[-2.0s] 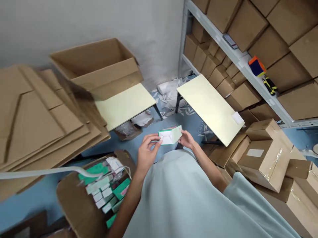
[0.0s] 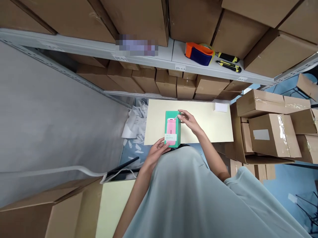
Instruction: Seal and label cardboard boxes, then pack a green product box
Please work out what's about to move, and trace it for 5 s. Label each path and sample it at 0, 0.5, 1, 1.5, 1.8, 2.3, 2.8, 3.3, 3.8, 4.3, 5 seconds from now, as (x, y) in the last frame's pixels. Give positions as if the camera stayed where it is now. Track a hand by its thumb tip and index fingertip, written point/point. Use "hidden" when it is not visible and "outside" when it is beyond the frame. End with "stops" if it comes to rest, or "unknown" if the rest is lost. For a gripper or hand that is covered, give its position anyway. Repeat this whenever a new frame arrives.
left hand: (169, 142)/(168, 138) (169, 141)/(172, 137) (165, 140)/(168, 135) (167, 141)/(165, 133) (164, 142)/(166, 136) (168, 142)/(166, 135) (163, 141)/(167, 134) (168, 142)/(170, 137) (170, 140)/(169, 133) (163, 137)/(168, 133) (167, 139)/(171, 135)
right hand: (178, 116)/(177, 111) (185, 119)/(184, 112) (183, 118)/(183, 108) (177, 116)/(180, 109) (179, 115)/(178, 106) (177, 116)/(178, 110) (179, 120)/(178, 110) (183, 118)/(180, 111) (180, 119)/(181, 112) (182, 118)/(178, 110) (184, 117)/(180, 108)

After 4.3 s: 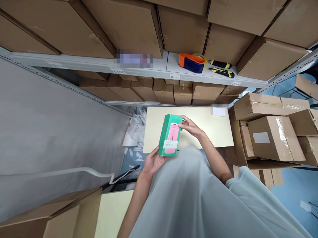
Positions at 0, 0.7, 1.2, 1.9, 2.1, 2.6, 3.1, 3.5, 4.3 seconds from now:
green product box with pink picture: (170, 136) (172, 135) (173, 134) (172, 132) (169, 131) (171, 133) (165, 147) (162, 146) (160, 126)
left hand: (160, 145)/(166, 141) (164, 146)/(169, 142) (169, 147)/(166, 138) (171, 145)/(167, 141) (172, 144)/(162, 140) (166, 146)/(163, 143) (154, 140)/(155, 138) (145, 132)/(147, 133) (140, 137)/(142, 137)
right hand: (177, 125)/(174, 117) (179, 124)/(176, 115) (177, 126)/(177, 117) (175, 125)/(177, 115) (171, 127)/(177, 114) (171, 136)/(172, 122) (170, 160)/(163, 157) (167, 167)/(161, 169) (149, 115)/(155, 111)

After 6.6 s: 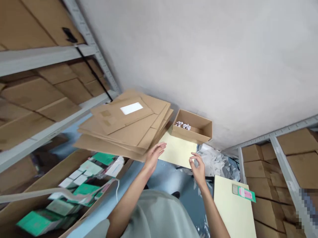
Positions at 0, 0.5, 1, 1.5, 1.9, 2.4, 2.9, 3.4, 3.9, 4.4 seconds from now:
small cardboard box with white label: (122, 114) (122, 114) (118, 115) (145, 112) (197, 147) (248, 207) outside outside outside outside
left hand: (163, 146)/(163, 144) (93, 129)/(89, 128) (93, 122)/(95, 125) (105, 115)/(113, 116) (175, 136)/(178, 135) (235, 182)/(233, 176) (250, 214)/(251, 212) (258, 218)/(251, 209) (256, 228)/(256, 225) outside
right hand: (191, 160)/(189, 160) (120, 135)/(123, 129) (101, 132)/(118, 124) (158, 118)/(167, 113) (217, 171)/(219, 168) outside outside outside outside outside

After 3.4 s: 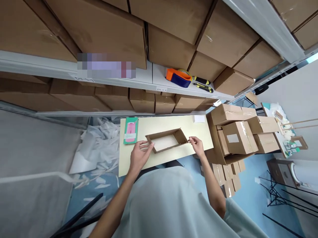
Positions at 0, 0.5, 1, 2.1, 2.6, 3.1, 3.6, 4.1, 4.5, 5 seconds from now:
small cardboard box with white label: (166, 140) (175, 139) (177, 143) (178, 143) (175, 141) stops
orange and blue tape dispenser: (179, 77) (179, 77) (179, 77) (179, 77) (179, 77) (173, 77) (170, 78) (183, 125) (183, 136) (189, 140)
left hand: (152, 144)/(146, 143) (160, 146)/(159, 142) (168, 148)/(168, 142) (167, 142)/(164, 142) (163, 134)/(163, 131) (177, 87)/(177, 82) (177, 97)/(176, 92) (186, 137)/(184, 136) (179, 145)/(174, 138) (184, 151)/(185, 148)
right hand: (189, 139)/(188, 139) (190, 139)/(188, 138) (186, 144)/(185, 139) (189, 138)/(188, 137) (187, 128)/(186, 125) unknown

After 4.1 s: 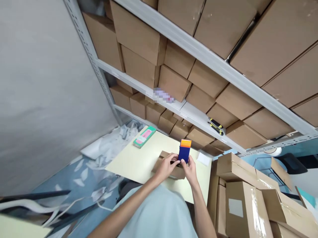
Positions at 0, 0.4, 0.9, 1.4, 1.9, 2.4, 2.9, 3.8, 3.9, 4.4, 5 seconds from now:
small cardboard box with white label: (168, 165) (168, 165) (168, 165) (168, 165) (168, 165) (168, 165) (168, 165) (170, 163) (171, 163) (171, 164) (178, 172)
orange and blue tape dispenser: (185, 151) (179, 160) (181, 164) (175, 179) (173, 181) (184, 162) (184, 163) (189, 167) (187, 167) (182, 167) (189, 174)
left hand: (180, 160)/(180, 159) (169, 158)/(169, 150) (169, 159)/(172, 158) (164, 175)/(165, 178) (155, 164)/(153, 169) (149, 152)/(146, 156) (149, 156)/(149, 158) (163, 160)/(160, 162) (162, 160)/(160, 161) (162, 158)/(162, 158) (163, 165)/(163, 164)
right hand: (182, 158)/(181, 156) (175, 168)/(175, 161) (178, 175)/(178, 171) (173, 191)/(173, 180) (171, 187)/(178, 187) (177, 164)/(184, 167) (179, 165)/(186, 167) (185, 170)/(190, 170) (183, 170)/(189, 170) (180, 171)/(185, 170) (189, 177)/(194, 180)

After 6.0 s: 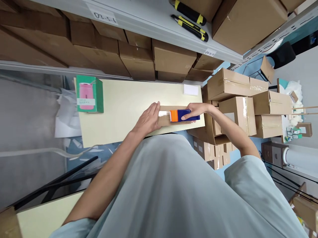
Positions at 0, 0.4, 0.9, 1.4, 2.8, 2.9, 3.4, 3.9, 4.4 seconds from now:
small cardboard box with white label: (169, 116) (147, 122) (139, 122) (140, 123) (116, 137) (116, 137) (116, 137) (116, 137) (134, 124)
orange and blue tape dispenser: (184, 116) (181, 118) (183, 117) (178, 118) (166, 84) (163, 60) outside outside (147, 5)
left hand: (160, 124)/(159, 102) (136, 134)/(130, 112) (125, 136)/(117, 115) (127, 136)/(123, 117) (168, 109)/(168, 91) (166, 94)/(165, 71) (151, 40)/(140, 1) (134, 100)/(121, 85) (117, 132)/(103, 127)
right hand: (181, 123)/(190, 122) (177, 127)/(187, 124) (178, 125)/(187, 122) (173, 124)/(181, 124) (170, 91)/(170, 86) (167, 72)/(164, 66) outside (142, 3)/outside (160, 120)/(157, 113)

